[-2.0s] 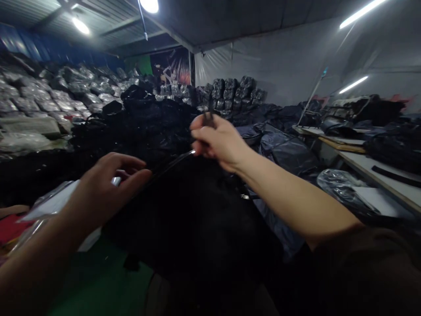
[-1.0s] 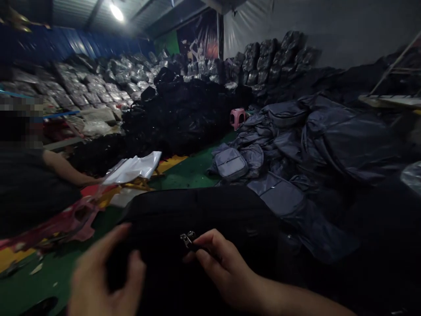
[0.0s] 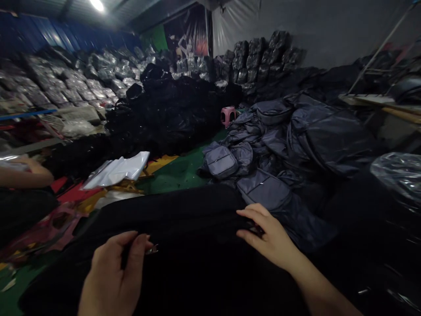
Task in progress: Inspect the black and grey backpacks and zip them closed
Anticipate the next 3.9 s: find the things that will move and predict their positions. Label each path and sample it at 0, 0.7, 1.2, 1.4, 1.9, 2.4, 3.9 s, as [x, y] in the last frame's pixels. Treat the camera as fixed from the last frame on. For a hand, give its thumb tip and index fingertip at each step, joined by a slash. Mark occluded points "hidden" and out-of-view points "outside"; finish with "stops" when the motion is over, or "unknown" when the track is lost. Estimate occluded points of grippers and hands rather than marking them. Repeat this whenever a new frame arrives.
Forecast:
black backpack: [184, 255] [184, 254] [170, 263] [168, 261] [170, 268] [171, 274] [203, 217]
small black thread snips: [253, 228] [247, 282] [237, 294] [239, 293] [245, 291] [247, 293] [268, 107]
left hand: [146, 240]/[141, 237] [168, 263]/[172, 257] [201, 264]/[223, 250] [200, 266]/[225, 250] [205, 269]/[230, 252] [210, 274]/[232, 258] [126, 110]/[128, 106]
right hand: [242, 233]/[238, 215] [247, 276]/[233, 275] [239, 292]/[231, 290] [239, 294]/[234, 292] [247, 290]/[238, 291] [249, 291]/[242, 293] [246, 125]/[252, 122]

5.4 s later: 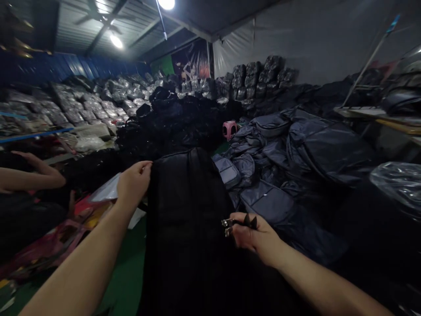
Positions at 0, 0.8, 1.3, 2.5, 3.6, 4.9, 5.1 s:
black backpack: [189, 233] [229, 251] [234, 250] [224, 251] [212, 250] [210, 251] [206, 255]
small black thread snips: [247, 223] [267, 216] [280, 238] [265, 218] [253, 250] [247, 238] [242, 249]
left hand: [153, 167]/[152, 165] [189, 247]/[193, 244] [194, 249]/[200, 248] [182, 244]/[186, 238] [185, 232]/[182, 222] [186, 218]/[190, 216] [185, 203]/[187, 203]
right hand: [234, 227]/[236, 242] [265, 202]/[262, 213] [277, 216]/[281, 232] [262, 202]/[257, 212] [244, 254]/[247, 240] [235, 244]/[228, 235] [231, 258]/[222, 248]

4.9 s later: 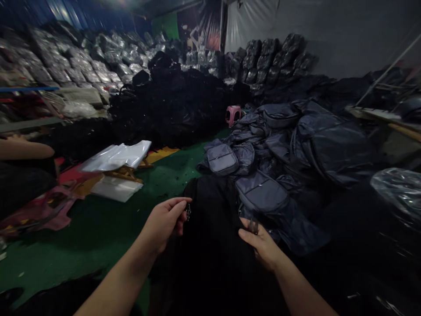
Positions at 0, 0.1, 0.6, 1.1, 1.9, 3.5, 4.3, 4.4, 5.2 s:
black backpack: [212, 237] [207, 241] [234, 227] [219, 225] [214, 197] [220, 238] [219, 250] [219, 251] [209, 255]
small black thread snips: [253, 227] [247, 238] [277, 212] [264, 203] [269, 179] [277, 215] [271, 212] [272, 213] [263, 225]
left hand: [188, 200]/[191, 199] [186, 184]/[188, 184] [182, 202]/[189, 218] [187, 219]/[185, 212] [176, 179]/[180, 175] [234, 209]/[236, 231] [240, 243]/[246, 223] [238, 241]/[244, 226] [221, 234]/[218, 247]
right hand: [240, 233]/[231, 222] [235, 246]/[224, 235] [263, 207]/[259, 204] [254, 195]/[249, 197] [258, 177]/[254, 171] [257, 217]/[270, 224] [257, 214]/[264, 223] [257, 213]/[262, 222] [254, 232]/[246, 211]

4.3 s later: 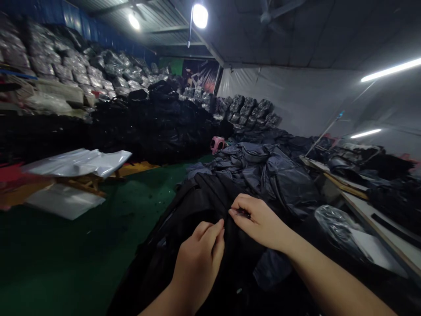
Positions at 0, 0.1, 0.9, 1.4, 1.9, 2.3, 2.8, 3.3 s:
black backpack: [204, 241] [203, 242] [195, 247] [196, 246] [191, 247] [188, 251] [196, 251] [207, 244]
small black thread snips: [242, 212] [242, 213] [236, 225] [240, 222] [225, 228] [234, 211] [226, 252] [240, 253]
left hand: [220, 237]/[225, 221] [218, 236]/[223, 224] [207, 228]/[205, 236] [208, 229]/[206, 238] [209, 228]/[209, 234] [198, 220]/[198, 227] [180, 212]/[190, 219] [215, 248]/[224, 235]
right hand: [233, 213]/[237, 220] [233, 213]/[236, 219] [229, 231]/[225, 214] [237, 232]/[232, 210] [232, 232]/[233, 235] [234, 224]/[233, 215] [217, 250]/[216, 242] [231, 252]/[229, 253]

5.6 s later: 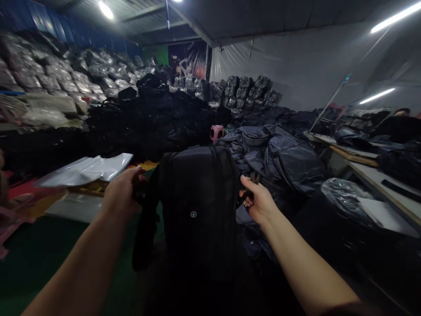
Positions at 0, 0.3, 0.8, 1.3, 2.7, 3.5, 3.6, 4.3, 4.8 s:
black backpack: [199, 215] [201, 217] [205, 229] [193, 239] [198, 235] [200, 235] [199, 237] [200, 229] [204, 224]
small black thread snips: hidden [243, 169] [241, 170] [226, 210] [238, 217] [243, 229] [240, 232] [235, 200] [237, 200]
left hand: [142, 170]/[143, 172] [167, 223]/[165, 207] [174, 232]/[175, 225] [175, 214]/[176, 208] [175, 210]/[175, 209] [177, 211]/[176, 209] [176, 211]/[176, 208] [180, 204]/[172, 199] [189, 222]/[184, 224]

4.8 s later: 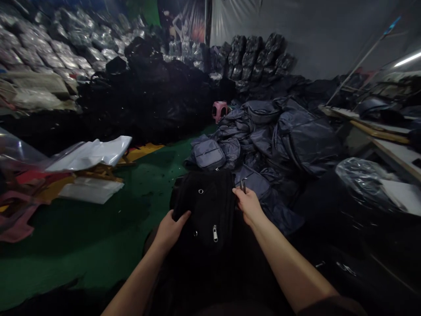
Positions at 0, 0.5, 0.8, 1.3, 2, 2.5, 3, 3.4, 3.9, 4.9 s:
black backpack: [205, 212] [211, 219] [211, 221] [211, 224] [207, 226] [204, 223] [206, 223] [203, 222] [202, 221] [218, 228]
small black thread snips: [243, 186] [237, 238] [234, 253] [240, 248] [241, 232] [242, 226] [230, 188] [236, 211] [232, 229] [255, 231]
left hand: [189, 211]/[184, 212] [197, 218]/[191, 216] [199, 223]/[193, 219] [202, 228]/[193, 222] [197, 228]/[187, 224] [231, 240]/[223, 242] [228, 244]/[227, 247] [224, 237]/[218, 246] [213, 234]/[208, 241] [193, 237]/[189, 242]
right hand: [234, 188]/[235, 193] [229, 242]/[233, 243] [239, 253]/[236, 246] [243, 240]/[240, 241] [246, 225]/[236, 220] [245, 225]/[235, 221] [231, 191]/[225, 189] [228, 209]/[231, 204] [225, 233]/[224, 220] [246, 233]/[248, 226]

